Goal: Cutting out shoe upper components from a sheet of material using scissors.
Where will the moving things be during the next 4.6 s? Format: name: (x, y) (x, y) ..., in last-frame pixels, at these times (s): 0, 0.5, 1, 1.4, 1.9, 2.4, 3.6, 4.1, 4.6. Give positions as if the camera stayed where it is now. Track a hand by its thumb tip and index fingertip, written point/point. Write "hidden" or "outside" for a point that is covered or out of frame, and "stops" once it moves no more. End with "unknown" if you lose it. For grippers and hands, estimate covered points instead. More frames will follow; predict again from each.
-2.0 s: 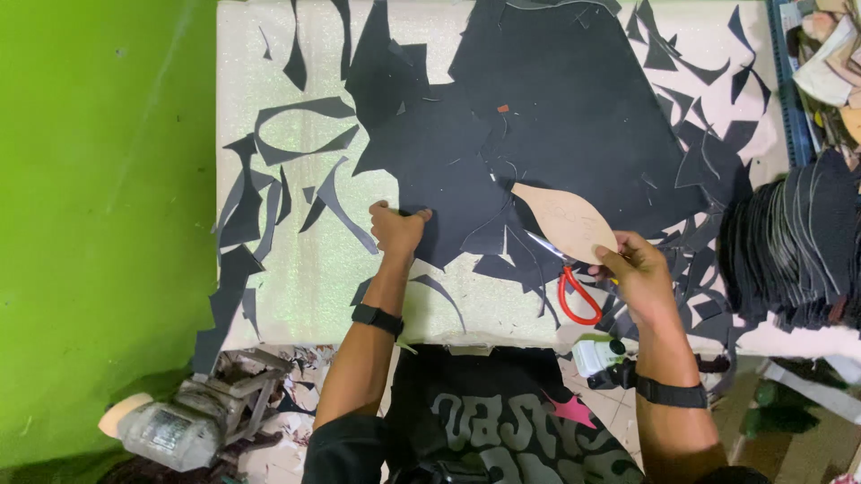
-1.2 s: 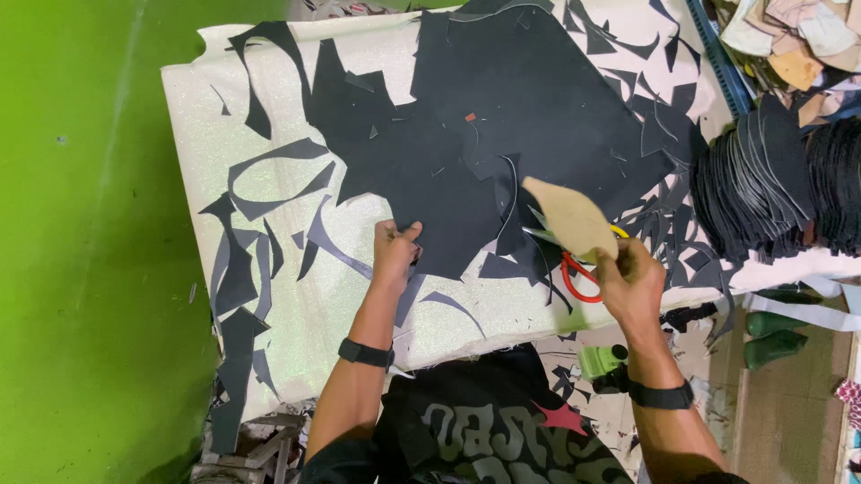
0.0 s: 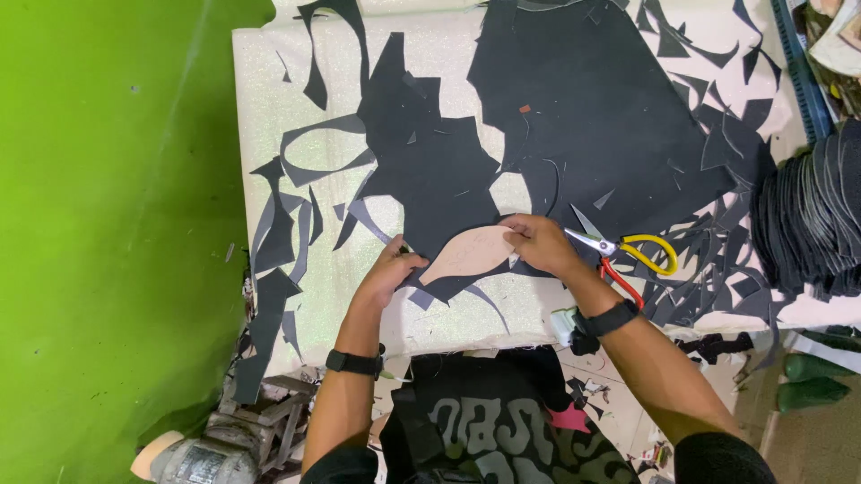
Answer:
smaller jagged black sheet: (428, 168) (427, 168) (429, 167) (429, 167) (429, 167) (429, 167) (429, 167) (448, 174) (446, 171)
left hand: (423, 259)/(404, 240) (430, 266)/(417, 244) (434, 272)/(408, 239) (436, 269)/(422, 242) (437, 269)/(420, 242) (438, 269)/(423, 241) (480, 306)/(481, 309) (469, 273)/(468, 262) (467, 265)/(452, 263)
right hand: (505, 233)/(499, 227) (499, 241)/(495, 224) (497, 242)/(500, 226) (523, 231)/(518, 228) (505, 242)/(509, 242) (500, 243)/(506, 244) (502, 233)/(512, 235) (510, 252)/(516, 254) (529, 257)/(526, 263)

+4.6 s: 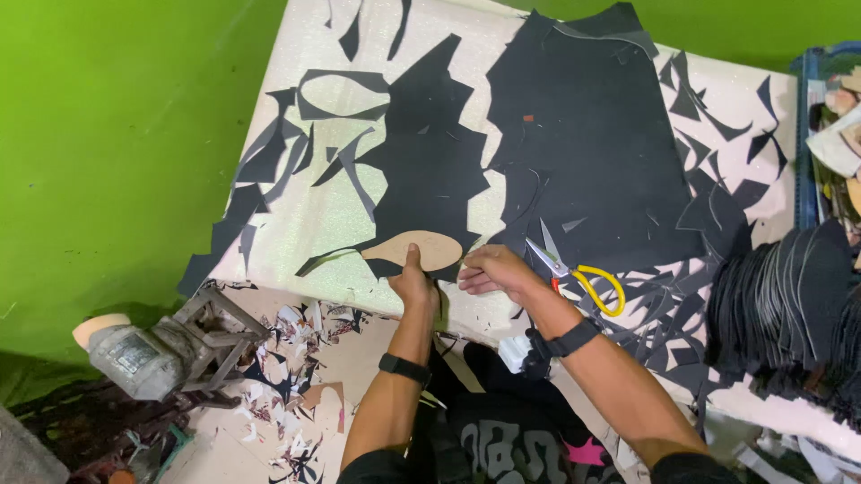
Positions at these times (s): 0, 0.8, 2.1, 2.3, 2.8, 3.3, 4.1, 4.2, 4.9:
tan leaf-shaped pattern template: (416, 250) (409, 251) (408, 245) (402, 241) (400, 238) (400, 236) (395, 240) stops
scissors with red and yellow handles: (562, 270) (559, 275) (510, 294) (485, 285) (462, 259) (466, 258) (467, 267) (467, 268) (465, 277)
smaller jagged black sheet: (428, 159) (422, 162) (423, 153) (416, 146) (409, 139) (418, 140) stops
right hand: (469, 257)/(467, 264) (559, 317)/(581, 292) (520, 302)/(508, 314) (495, 289)/(486, 307) (471, 260)/(455, 280) (469, 288)/(462, 285) (470, 293)/(476, 297) (474, 295)/(482, 300) (467, 294)/(475, 301)

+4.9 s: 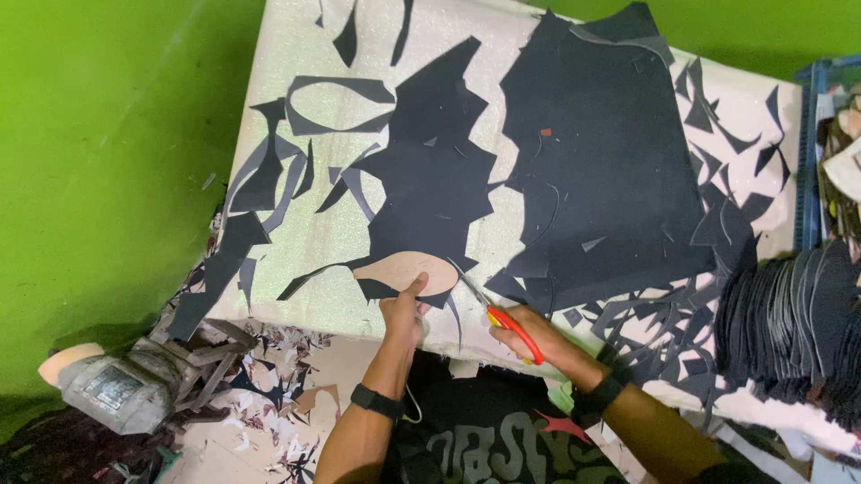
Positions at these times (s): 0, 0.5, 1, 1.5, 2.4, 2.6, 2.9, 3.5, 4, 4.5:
scissors with red and yellow handles: (488, 307) (484, 299) (482, 292) (476, 284) (517, 291) (512, 279) (496, 271) (471, 266) stops
right hand: (494, 328)/(501, 334) (493, 302)/(495, 325) (476, 303)/(495, 319) (478, 305)/(491, 314) (525, 286)/(531, 323) (517, 265)/(532, 308) (498, 255)/(521, 301) (465, 272)/(495, 289) (477, 288)/(502, 288) (467, 283)/(495, 284)

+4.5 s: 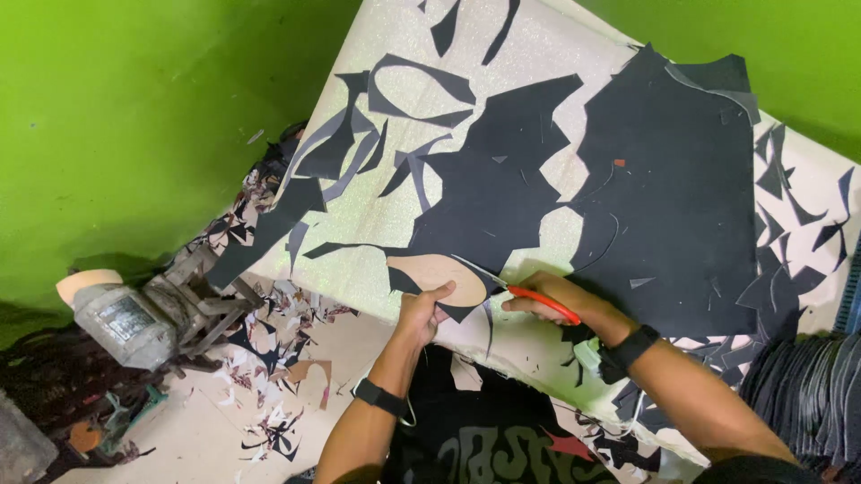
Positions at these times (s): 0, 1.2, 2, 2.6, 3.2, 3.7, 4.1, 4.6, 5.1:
tan leaf-shaped pattern template: (441, 278) (440, 286) (437, 288) (440, 289) (436, 289) (436, 290) (433, 284) (437, 291) (449, 302)
scissors with red and yellow handles: (507, 286) (494, 288) (489, 288) (479, 291) (482, 287) (475, 286) (473, 289) (467, 277) (462, 277)
smaller jagged black sheet: (495, 177) (497, 183) (493, 189) (498, 190) (499, 193) (505, 197) (507, 196) (510, 194) (528, 204)
left hand: (450, 285)/(446, 275) (450, 291)/(453, 287) (449, 296)/(447, 284) (450, 297)/(451, 289) (446, 299)/(445, 286) (445, 300)/(447, 290) (442, 300)/(442, 291) (445, 306)/(445, 293) (454, 315)/(450, 298)
right hand: (504, 302)/(530, 308) (489, 308)/(521, 315) (490, 282)/(504, 311) (475, 293)/(507, 310) (484, 285)/(504, 305) (474, 284)/(500, 302) (466, 294)/(500, 307) (461, 276)/(490, 295) (456, 282)/(489, 291)

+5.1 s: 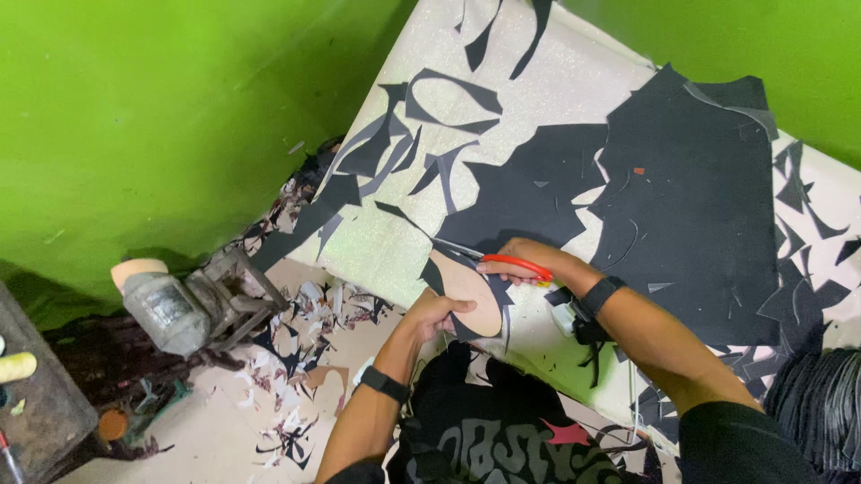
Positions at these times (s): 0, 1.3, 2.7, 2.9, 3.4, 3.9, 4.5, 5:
tan leaf-shaped pattern template: (468, 292) (594, 363) (620, 328) (609, 310) (602, 300) (626, 306) (644, 325) (649, 329)
scissors with red and yellow handles: (484, 258) (687, 360) (691, 349) (676, 339) (691, 348) stops
black cut-out shoe upper piece: (455, 290) (587, 352) (614, 320) (601, 303) (592, 293) (614, 303) (628, 321) (635, 326)
left hand: (473, 303)/(469, 289) (585, 383)/(601, 348) (620, 353)/(609, 334) (612, 331)/(597, 316) (603, 322)/(602, 300) (622, 312)/(622, 299) (602, 269)/(600, 281) (606, 276)/(622, 255)
right hand: (477, 268)/(509, 281) (664, 368)/(667, 378) (664, 353)/(685, 359) (659, 358)/(685, 346) (639, 353)/(657, 339) (641, 350)/(643, 335) (668, 360)/(665, 340) (679, 369)/(679, 349)

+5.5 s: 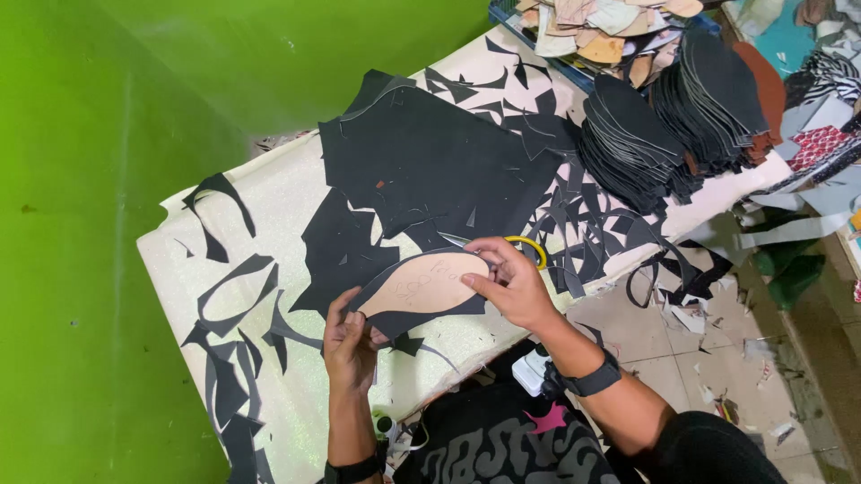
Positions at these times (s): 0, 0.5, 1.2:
tan leaf-shaped pattern template: (429, 284) (436, 277) (459, 271)
black cut-out shoe upper piece: (424, 292) (429, 286) (454, 283)
left hand: (360, 313)/(359, 290) (370, 313)/(365, 288) (399, 308)/(394, 289)
right hand: (466, 281)/(465, 250) (474, 272)/(480, 250) (497, 254)/(503, 234)

